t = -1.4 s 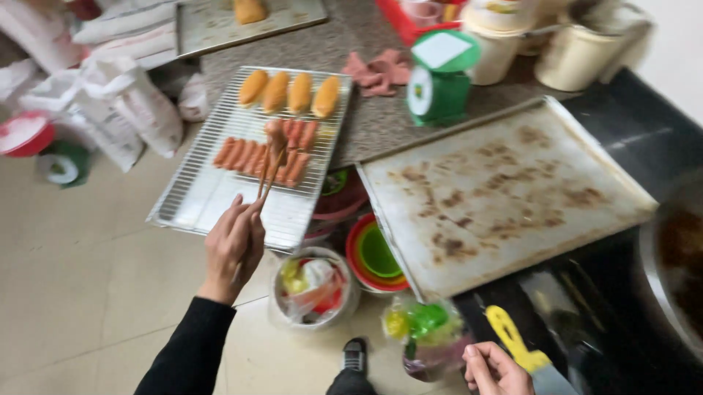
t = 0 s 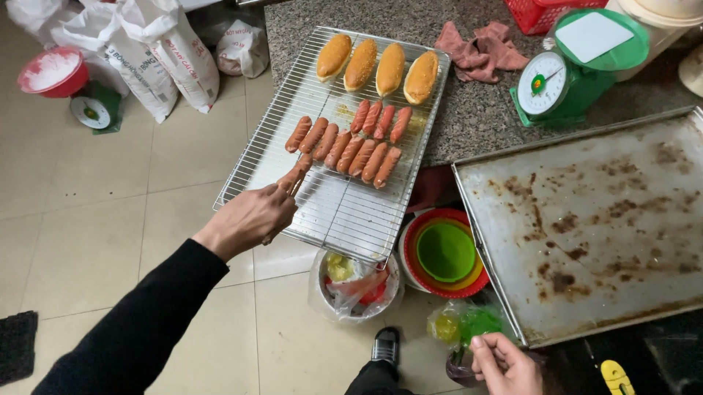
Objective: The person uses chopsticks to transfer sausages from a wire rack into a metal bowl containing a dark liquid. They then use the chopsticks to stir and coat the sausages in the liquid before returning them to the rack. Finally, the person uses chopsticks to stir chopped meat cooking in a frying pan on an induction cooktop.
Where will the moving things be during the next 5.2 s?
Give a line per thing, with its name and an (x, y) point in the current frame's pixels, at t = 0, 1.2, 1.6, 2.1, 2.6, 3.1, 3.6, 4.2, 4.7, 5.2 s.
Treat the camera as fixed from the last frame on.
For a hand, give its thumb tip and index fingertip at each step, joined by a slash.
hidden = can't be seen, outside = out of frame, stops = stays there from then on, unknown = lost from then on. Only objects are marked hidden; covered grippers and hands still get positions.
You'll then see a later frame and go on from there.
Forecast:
scored fried sausage: (295, 173) (301, 161) (312, 167) (312, 167) hidden hidden hidden hidden hidden hidden
pair of dark wooden chopsticks: (288, 194) (282, 179) (283, 168) outside outside outside outside outside outside outside
left hand: (291, 208)/(276, 215) (284, 196)/(267, 198) (294, 166)/(270, 181) outside outside outside outside outside outside outside
right hand: (476, 340)/(471, 352) (470, 341)/(465, 351) (492, 357)/(487, 365) outside outside outside outside outside outside outside

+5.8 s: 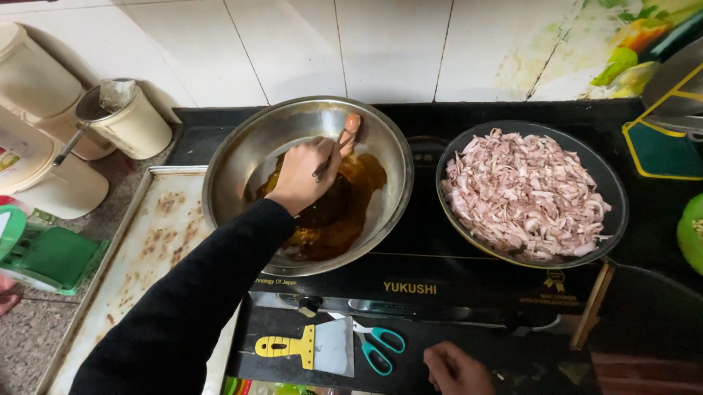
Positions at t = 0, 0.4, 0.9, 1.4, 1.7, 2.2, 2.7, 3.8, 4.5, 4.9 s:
scored fried sausage: (348, 134) (352, 143) (346, 155) (346, 152) (342, 151) (340, 138) (339, 117) (242, 190) stops
pair of dark wooden chopsticks: (333, 156) (330, 155) (320, 151) (328, 153) (324, 145) (330, 159) (327, 139) (212, 244) (209, 248) (205, 248)
left hand: (339, 148)/(325, 163) (343, 145)/(328, 164) (339, 149)/(328, 163) (346, 154)/(335, 161) (341, 141)/(325, 157) (326, 160)/(330, 156) (325, 154)/(328, 150) (217, 240)/(221, 237) (212, 246)/(219, 240) (203, 247)/(214, 238)
right hand: (428, 350)/(427, 364) (423, 350)/(421, 363) (420, 354)/(417, 367) (420, 354)/(418, 367) (420, 354)/(417, 367) (418, 354)/(415, 366) (417, 354)/(414, 364) (398, 344)/(402, 361) (392, 348)/(397, 365) (394, 349)/(399, 368)

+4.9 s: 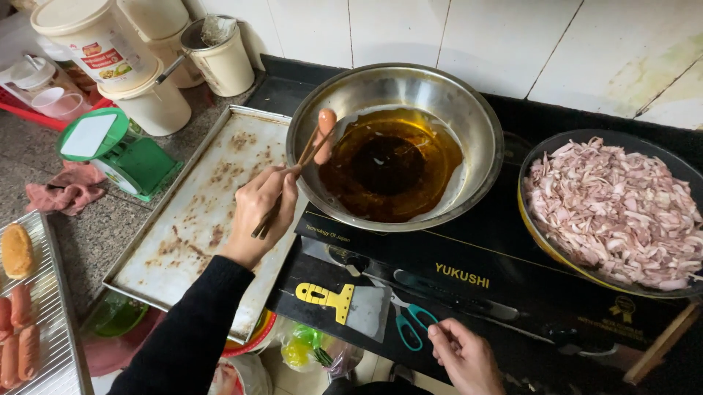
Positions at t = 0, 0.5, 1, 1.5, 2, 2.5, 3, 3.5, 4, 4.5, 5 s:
scored fried sausage: (324, 136) (327, 137) (323, 136) (331, 136) (320, 130) (315, 140) (301, 123) (2, 324) outside stops
pair of dark wooden chopsticks: (292, 179) (295, 181) (298, 186) (305, 189) (291, 184) (285, 181) (262, 175) outside outside outside (229, 309)
left hand: (292, 177)/(301, 172) (295, 179)/(303, 175) (303, 185)/(306, 180) (311, 187)/(313, 181) (299, 185)/(301, 177) (289, 179)/(293, 177) (254, 175)/(266, 168) outside outside outside (222, 359)/(220, 333)
right hand: (432, 327)/(432, 347) (434, 328)/(433, 346) (439, 328)/(436, 345) (379, 300)/(368, 304) (357, 274)/(348, 272) (366, 284)/(347, 293) (333, 283)/(321, 293) (265, 297)/(260, 308) (196, 328)/(191, 341) (179, 346)/(172, 360) (238, 313)/(229, 322)

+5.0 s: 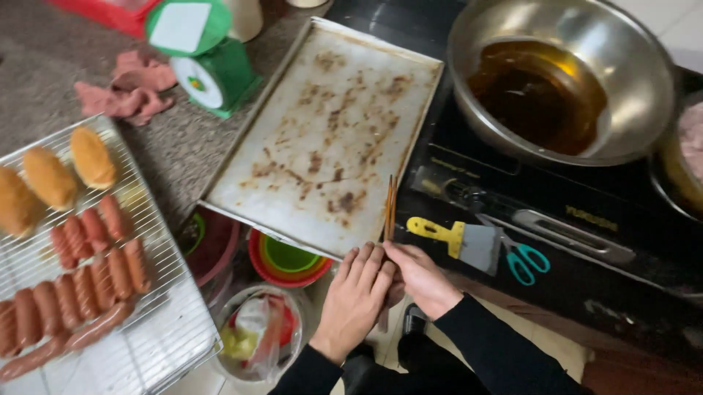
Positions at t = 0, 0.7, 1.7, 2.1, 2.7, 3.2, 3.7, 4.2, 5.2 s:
pair of dark wooden chopsticks: (388, 236) (432, 181) (463, 182) stops
chopped pink meat: (692, 137) (692, 137) (692, 137) (692, 137) (692, 137) (692, 137) (692, 160) outside (665, 169)
left hand: (394, 282)/(390, 257) (440, 217)/(450, 225) (647, 314)/(644, 318) outside outside outside outside outside outside
right hand: (385, 241)/(373, 250) (481, 221)/(460, 225) outside outside outside outside outside stops

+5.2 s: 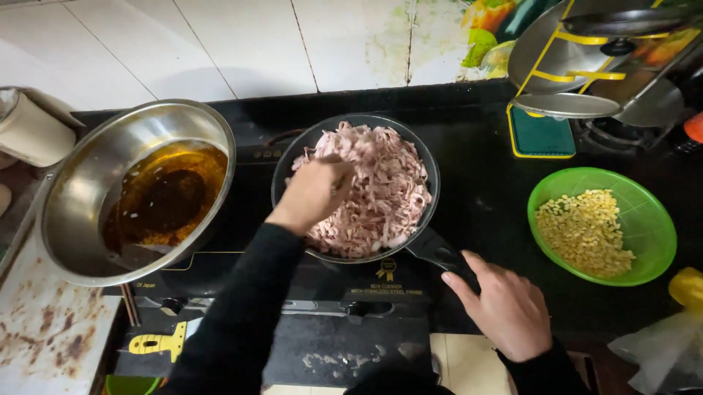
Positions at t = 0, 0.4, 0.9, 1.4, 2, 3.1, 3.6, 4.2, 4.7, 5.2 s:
pair of light wooden chopsticks: (342, 181) (323, 245) (362, 212) (361, 215) (347, 189) (361, 251) (342, 135) (313, 216) (296, 158) (293, 245)
left hand: (352, 180)/(347, 197) (349, 239)/(354, 248) (369, 195)/(376, 209) (367, 213)/(373, 226) (358, 174)/(358, 190) (357, 244)/(365, 265) (356, 133)/(360, 147) (332, 211)/(326, 230) (321, 154)/(330, 161) (319, 229)/(326, 249)

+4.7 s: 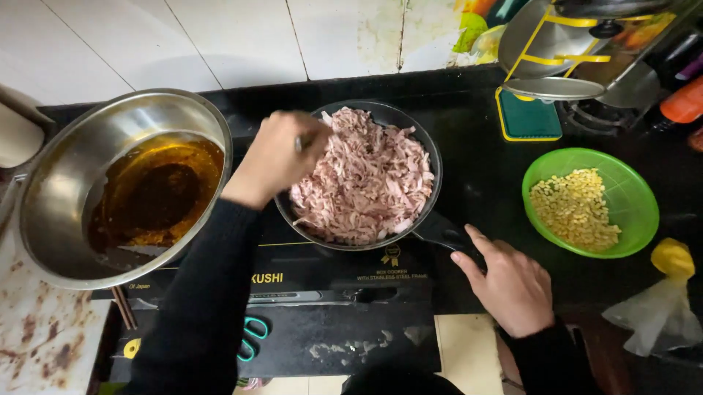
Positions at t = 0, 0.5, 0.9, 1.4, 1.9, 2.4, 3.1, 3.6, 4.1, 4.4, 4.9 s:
pair of light wooden chopsticks: (309, 142) (319, 229) (341, 208) (294, 230) (328, 188) (367, 254) (374, 245) (349, 205) (327, 203) (346, 191) (347, 192)
chopped pink meat: (361, 177) (360, 177) (357, 171) (347, 177) (358, 176) (365, 178) (377, 176) (381, 175) (372, 176) stops
left hand: (328, 138)/(337, 145) (333, 215)/(341, 234) (351, 206)/(345, 212) (312, 227)/(307, 241) (337, 184)/(333, 197) (383, 241)/(387, 250) (387, 227)/(387, 244) (365, 201)/(371, 216) (349, 202)/(351, 209) (360, 180)/(359, 194) (354, 180)/(359, 194)
right hand: (457, 257)/(469, 225) (453, 256)/(464, 224) (367, 309)/(374, 307) (363, 295)/(357, 312) (458, 253)/(477, 228) (463, 260)/(466, 228) (467, 265)/(465, 228) stops

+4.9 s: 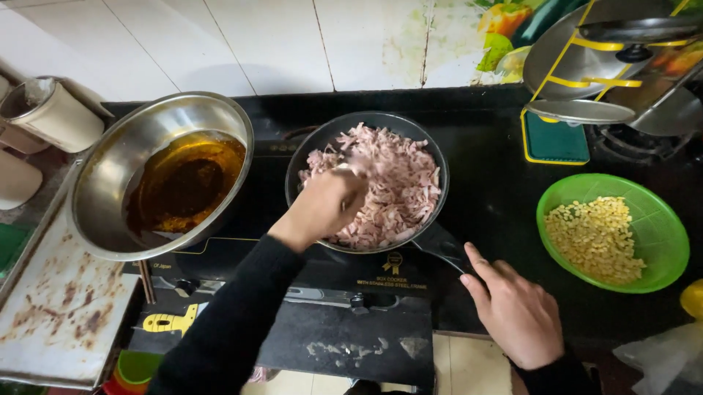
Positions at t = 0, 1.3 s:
pair of light wooden chopsticks: (349, 197) (324, 227)
left hand: (357, 187)/(361, 201) (338, 218)/(339, 229)

